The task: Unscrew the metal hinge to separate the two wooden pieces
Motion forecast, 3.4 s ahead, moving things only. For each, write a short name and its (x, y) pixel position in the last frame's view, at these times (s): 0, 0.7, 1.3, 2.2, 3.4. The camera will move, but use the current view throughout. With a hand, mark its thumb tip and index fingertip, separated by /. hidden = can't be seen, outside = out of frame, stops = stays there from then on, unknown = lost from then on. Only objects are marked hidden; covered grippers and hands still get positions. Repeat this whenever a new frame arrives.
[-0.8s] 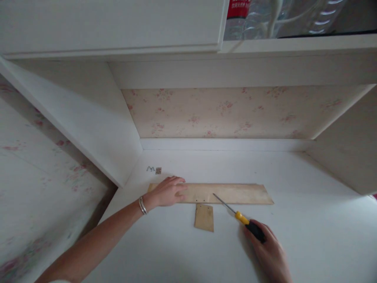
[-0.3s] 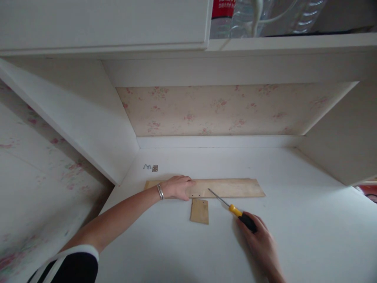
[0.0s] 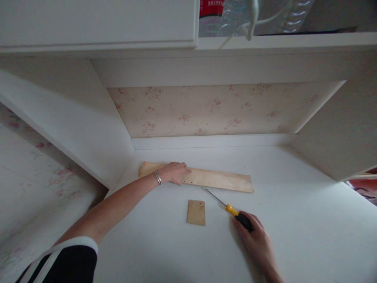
long wooden plank: (196, 177) (176, 152) stops
small square wooden piece: (196, 212) (196, 212) (197, 211) hidden (157, 163)
yellow and black screwdriver: (232, 211) (231, 207) (230, 208) (182, 184) (172, 174)
left hand: (180, 184)/(190, 175) (166, 157)/(173, 150) (202, 231)/(206, 225) unknown
right hand: (238, 221)/(239, 214) (235, 217)/(237, 211) (234, 219)/(237, 213) (182, 193)/(181, 188) (171, 190)/(173, 179)

